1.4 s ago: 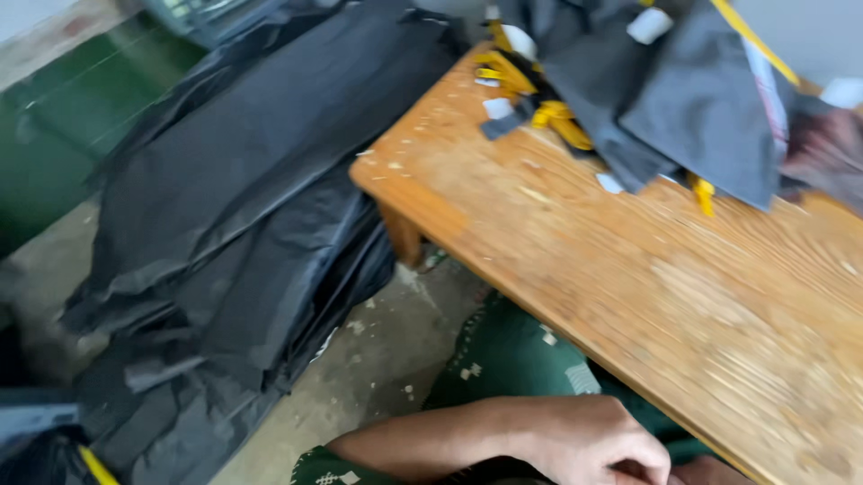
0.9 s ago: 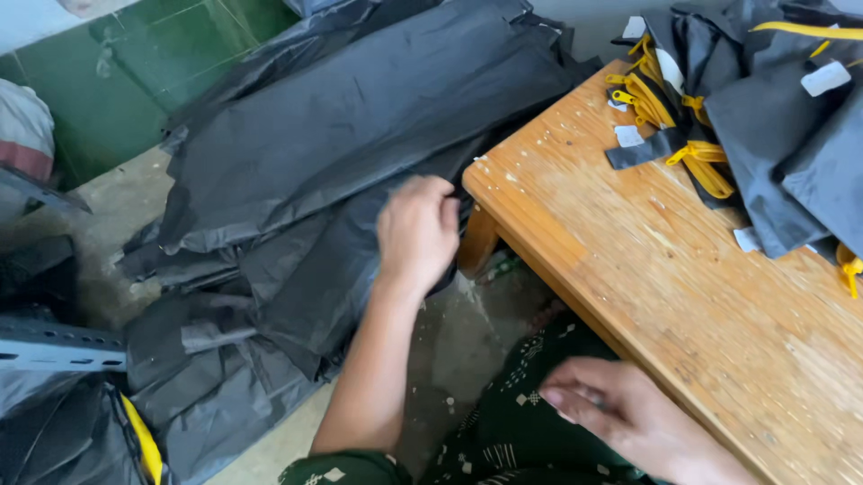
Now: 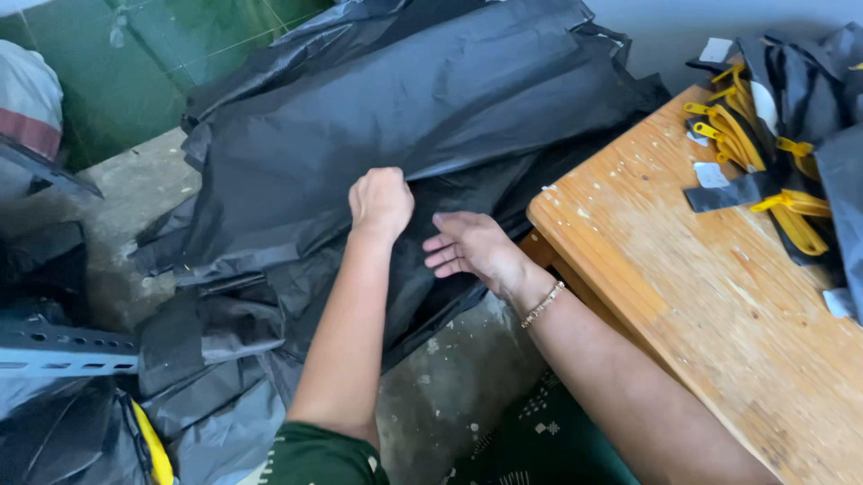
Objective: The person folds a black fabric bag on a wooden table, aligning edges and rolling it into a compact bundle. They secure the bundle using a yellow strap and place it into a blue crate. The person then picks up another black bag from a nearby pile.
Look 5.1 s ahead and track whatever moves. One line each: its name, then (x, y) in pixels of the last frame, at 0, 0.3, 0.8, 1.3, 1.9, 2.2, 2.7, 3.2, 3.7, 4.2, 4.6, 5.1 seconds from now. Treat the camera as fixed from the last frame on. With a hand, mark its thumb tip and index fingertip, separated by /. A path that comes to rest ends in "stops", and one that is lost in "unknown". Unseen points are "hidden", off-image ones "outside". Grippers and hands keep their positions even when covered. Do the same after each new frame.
large black fabric bag: (391, 128) (394, 155) (333, 193) (286, 217) (294, 211) (294, 208) (284, 207) (292, 212) (289, 201) (294, 203) (291, 206) (284, 196)
left hand: (399, 184)/(402, 191) (429, 227)/(430, 233) (270, 159)/(201, 124) (223, 162)/(172, 154) (215, 157)/(157, 168) (220, 148)/(175, 171) (214, 148)/(177, 174) (205, 139)/(151, 167) (175, 132)/(132, 175) (194, 133)/(172, 175) (189, 127)/(167, 166) (223, 125)/(158, 117)
right hand: (434, 215)/(434, 225) (437, 208)/(427, 224) (396, 237)/(402, 241) (359, 264)/(367, 268) (374, 273)/(388, 276) (345, 260)/(369, 261) (324, 251)/(330, 251) (326, 287)/(366, 270) (381, 287)/(386, 298) (364, 285)/(383, 298) (359, 284)/(382, 308) (350, 284)/(375, 300)

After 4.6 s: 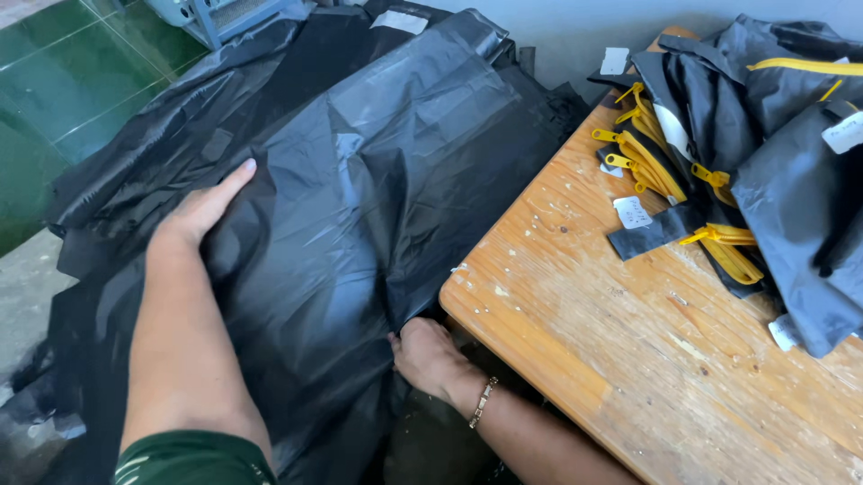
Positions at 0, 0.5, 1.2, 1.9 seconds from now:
large black fabric bag: (334, 253) (331, 248) (358, 262) (357, 248)
left hand: (256, 159)/(230, 186) (284, 176)/(229, 149) (373, 272)/(306, 215) (340, 233)/(318, 220)
right hand: (386, 336)/(403, 366) (377, 335)/(399, 355) (346, 334)/(365, 324) (349, 318)/(362, 315)

